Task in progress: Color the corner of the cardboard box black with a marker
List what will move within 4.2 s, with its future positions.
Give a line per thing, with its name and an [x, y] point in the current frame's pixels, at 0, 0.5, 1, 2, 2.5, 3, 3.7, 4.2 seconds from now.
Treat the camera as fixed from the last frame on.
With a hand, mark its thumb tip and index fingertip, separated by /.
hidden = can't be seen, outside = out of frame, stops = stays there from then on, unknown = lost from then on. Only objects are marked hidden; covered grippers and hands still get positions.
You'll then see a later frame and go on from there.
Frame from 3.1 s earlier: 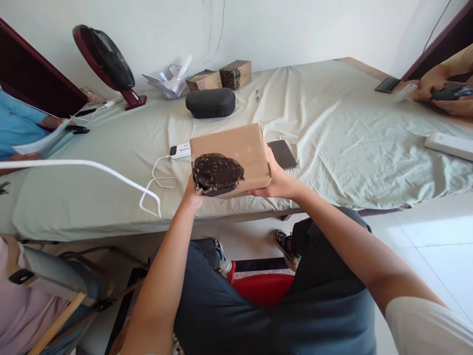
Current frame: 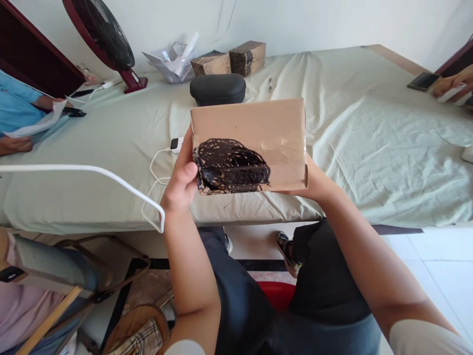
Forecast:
cardboard box with black-colored corner: [249, 147] [258, 148] [229, 158] [221, 165] [226, 163] [228, 160] stops
black marker: hidden hidden hidden [269, 155] [302, 146] [273, 194] [263, 197] [264, 198]
left hand: [193, 161]/[203, 136] [230, 173]/[218, 116] [214, 170]/[190, 115] [195, 166]/[197, 137] [201, 166]/[202, 137] [202, 164]/[203, 133] stops

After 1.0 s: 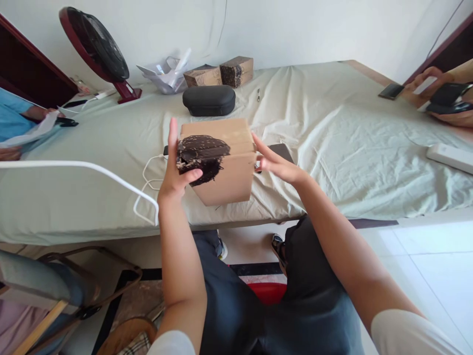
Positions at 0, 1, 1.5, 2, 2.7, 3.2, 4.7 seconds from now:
black marker: hidden [258, 158] [281, 148] [255, 190] [248, 194] [249, 195] [245, 197]
left hand: [203, 171]/[180, 122] [187, 169]/[188, 142] [193, 169]/[193, 142] [193, 167]/[194, 139] [196, 167]/[194, 139] stops
right hand: [257, 150]/[247, 136] [264, 160]/[253, 163] [268, 137]/[273, 150] [238, 180]/[233, 174] [231, 183]/[224, 181] [232, 183]/[224, 182] [230, 188]/[224, 186]

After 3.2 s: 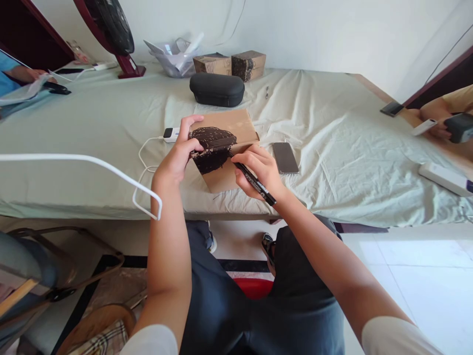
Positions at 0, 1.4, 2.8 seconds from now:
black marker: [255, 183] [249, 187] [225, 208]
right hand: [239, 169]/[231, 166] [234, 175]/[229, 172] [211, 202]/[206, 200]

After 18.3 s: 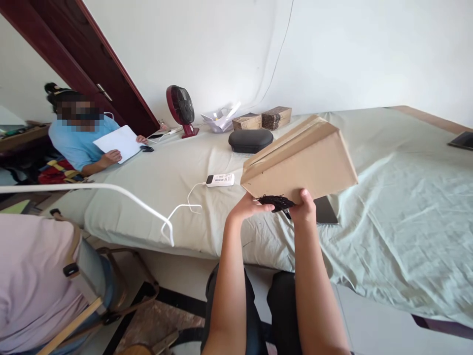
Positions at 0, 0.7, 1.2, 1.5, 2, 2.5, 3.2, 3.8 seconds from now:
cardboard box with black-colored corner: [299, 165] [264, 172] [256, 166] [256, 170] [246, 168] [229, 164] stops
left hand: [276, 207]/[267, 179] [254, 204]/[240, 169] [244, 194]/[231, 168] [234, 200]/[230, 179] [230, 192]/[223, 179] [219, 192]/[216, 179] [221, 192]/[218, 180] [215, 192]/[216, 183]
right hand: [300, 187]/[297, 175] [300, 197]/[306, 161] [282, 192]/[285, 170] [291, 187]/[293, 166] [302, 180]/[296, 173] [307, 202]/[323, 188] [304, 200]/[326, 187] [304, 201]/[321, 189]

